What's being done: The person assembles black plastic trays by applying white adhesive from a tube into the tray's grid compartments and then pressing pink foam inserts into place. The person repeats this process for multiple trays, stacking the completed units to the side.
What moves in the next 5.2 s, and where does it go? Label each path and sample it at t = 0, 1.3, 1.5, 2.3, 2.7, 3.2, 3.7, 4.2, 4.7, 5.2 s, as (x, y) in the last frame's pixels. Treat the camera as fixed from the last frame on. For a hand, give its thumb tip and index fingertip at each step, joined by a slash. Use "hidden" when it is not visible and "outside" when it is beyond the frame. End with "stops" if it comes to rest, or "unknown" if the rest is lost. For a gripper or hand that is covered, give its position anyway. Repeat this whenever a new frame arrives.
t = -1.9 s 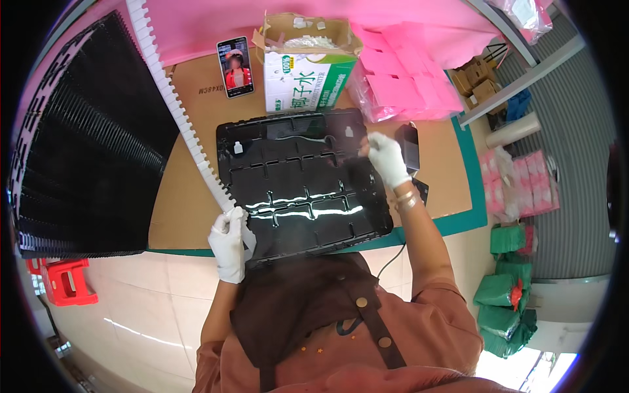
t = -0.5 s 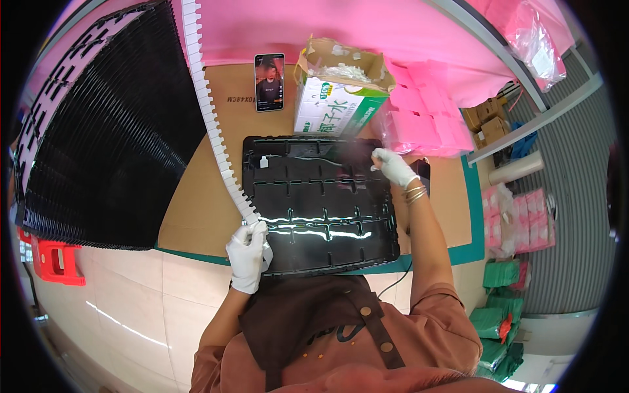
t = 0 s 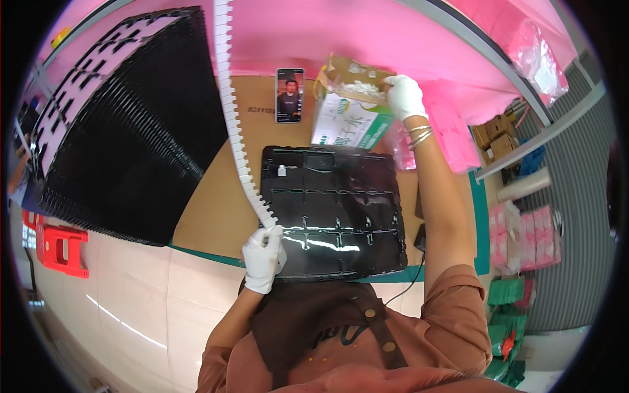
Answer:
long white strip of adhesive tabs: (232, 123) (237, 135) (237, 136) (240, 156) (238, 157) (238, 158) (238, 157) (233, 135) (232, 126) (210, 97)
left hand: (279, 229)/(280, 234) (282, 230)/(283, 236) (268, 223)/(275, 226) (265, 222)/(271, 222) (265, 220)/(271, 223) (265, 221)/(270, 223) (263, 221)/(269, 222) (261, 220)/(267, 222) (263, 223)/(267, 225) (202, 240)/(198, 235)
right hand: (391, 88)/(385, 82) (311, 144)/(308, 143) (378, 82)/(372, 76) (290, 251)/(290, 248) (295, 256)/(293, 255) (284, 251)/(288, 248) (293, 256)/(290, 257) (387, 92)/(380, 85) (338, 167)/(340, 162) (413, 88)/(406, 81)

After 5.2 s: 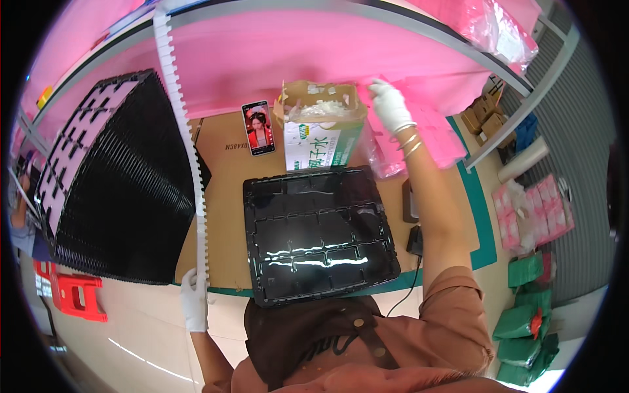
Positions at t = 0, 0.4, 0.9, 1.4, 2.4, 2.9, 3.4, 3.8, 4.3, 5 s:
pink foam insert sheet: hidden (409, 128) (401, 127) (413, 127) (305, 231) (318, 232) stops
left hand: (202, 275)/(198, 270) (199, 264)/(192, 256) (200, 266)/(195, 260) (252, 230)/(252, 225) (265, 239)/(248, 225) (274, 239)/(256, 219) (264, 246)/(245, 227) (246, 245)/(226, 230) (283, 222)/(261, 199) (261, 266)/(242, 257)
right hand: (376, 94)/(369, 89) (410, 115)/(419, 115) (428, 130)/(436, 128) (430, 114)/(428, 102) (352, 216)/(362, 215) (373, 223)/(379, 221) (378, 233)/(386, 212) (398, 219)/(404, 205) (365, 177)/(363, 179) (390, 236)/(397, 232)

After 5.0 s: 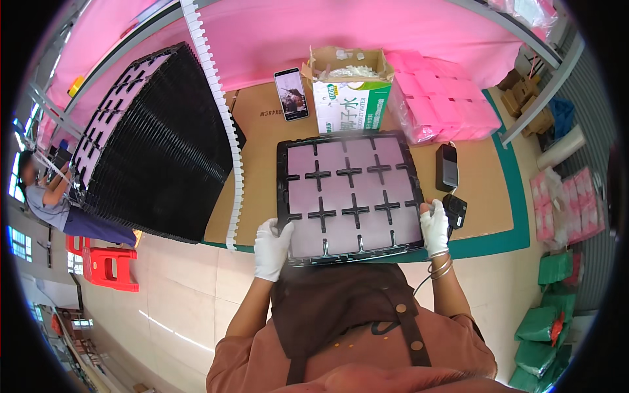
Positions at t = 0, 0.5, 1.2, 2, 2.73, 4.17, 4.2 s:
long white strip of adhesive tabs: (225, 116) (225, 116) (225, 116) (238, 128) (226, 137) (234, 145) (232, 146)
black plastic tray: (351, 196) (246, 155) (109, 113) (86, 155) stops
pink foam insert sheet: (351, 195) (243, 154) (108, 111) (85, 155) stops
left hand: (290, 228)/(272, 219) (172, 275)/(142, 254) (74, 189)/(75, 195) (261, 223)/(248, 217) (232, 186)/(236, 179) (273, 212)/(276, 218) (272, 212)/(275, 218)
right hand: (422, 205)/(429, 202) (449, 222)/(436, 191) (336, 241)/(334, 234) (325, 238)/(325, 234) (265, 228)/(264, 228) (296, 206)/(300, 198) (293, 219)/(295, 211)

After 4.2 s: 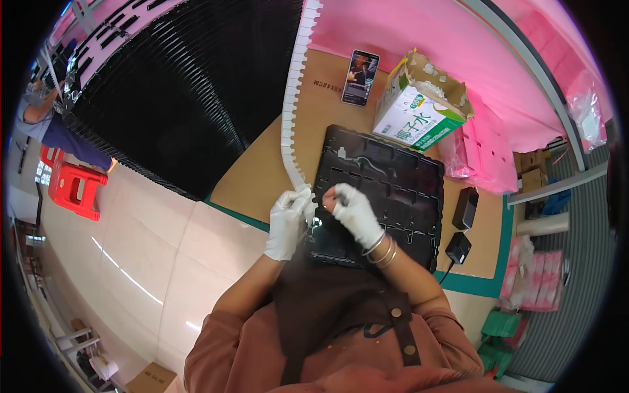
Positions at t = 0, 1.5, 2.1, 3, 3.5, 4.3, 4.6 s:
long white strip of adhesive tabs: (290, 103) (304, 114) (295, 92) (302, 102) (309, 105) (304, 98) (303, 97)
small white adhesive tab: hidden hidden hidden hidden (403, 224) (420, 252) (419, 253)
left hand: (307, 193)/(307, 200) (322, 196)/(325, 197) (324, 194)/(318, 187) (342, 202)/(342, 203) (324, 196)/(324, 201) (321, 199)/(321, 207) (320, 199)/(320, 207)
right hand: (323, 206)/(327, 198) (330, 215)/(333, 212) (432, 180)/(434, 178) (346, 211)/(347, 205) (409, 223)/(412, 220) (422, 254)/(428, 245) (422, 257)/(426, 247)

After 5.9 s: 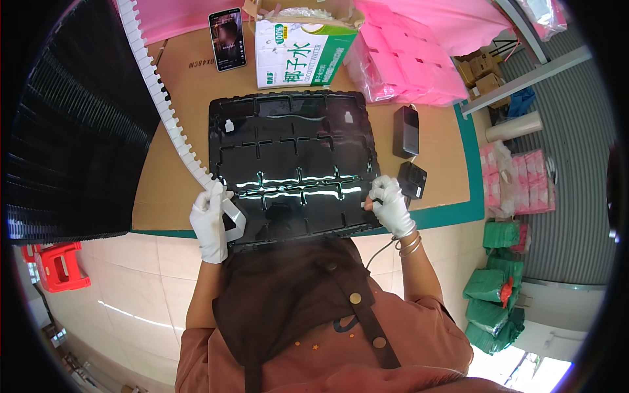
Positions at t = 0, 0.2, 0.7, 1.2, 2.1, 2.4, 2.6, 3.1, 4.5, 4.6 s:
long white strip of adhesive tabs: (160, 100) (160, 100) (161, 101) (162, 103) (163, 105) (163, 106) (164, 105) (164, 107) (165, 86) (165, 84)
left hand: (217, 186)/(223, 190) (217, 186)/(224, 191) (217, 187)/(224, 193) (219, 185)/(225, 193) (220, 188)/(225, 192) (220, 187)/(225, 194) (219, 186)/(225, 193) (220, 186)/(226, 194) (232, 188)/(234, 192) (231, 188)/(234, 192)
right hand: (372, 204)/(374, 201) (374, 208)/(373, 205) (372, 205)/(374, 200) (366, 197)/(369, 193) (369, 191)/(369, 188) (372, 196)/(370, 191) (372, 196)/(370, 191) (371, 197)/(370, 195) (331, 4)/(327, 3) (341, 9)/(335, 6)

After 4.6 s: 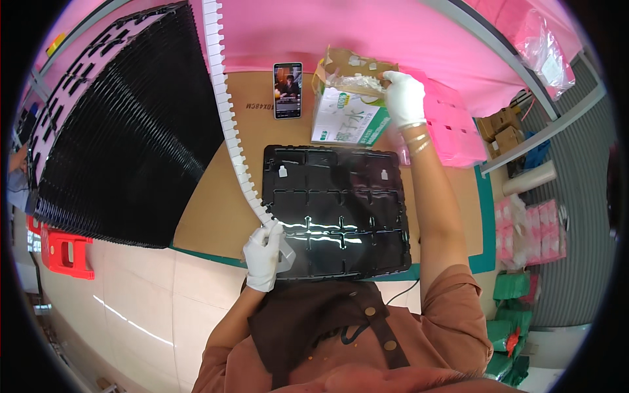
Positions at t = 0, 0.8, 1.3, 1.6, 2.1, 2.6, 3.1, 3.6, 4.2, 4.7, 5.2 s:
right hand: (390, 81)/(385, 77) (387, 175)/(385, 171) (390, 178)/(388, 175) (390, 174)/(389, 173) (383, 171)/(388, 164) (382, 176)/(388, 171) (384, 177)/(391, 168) (388, 174)/(390, 169) (379, 178)/(389, 172) (385, 175)/(386, 171) (391, 128)/(389, 126)

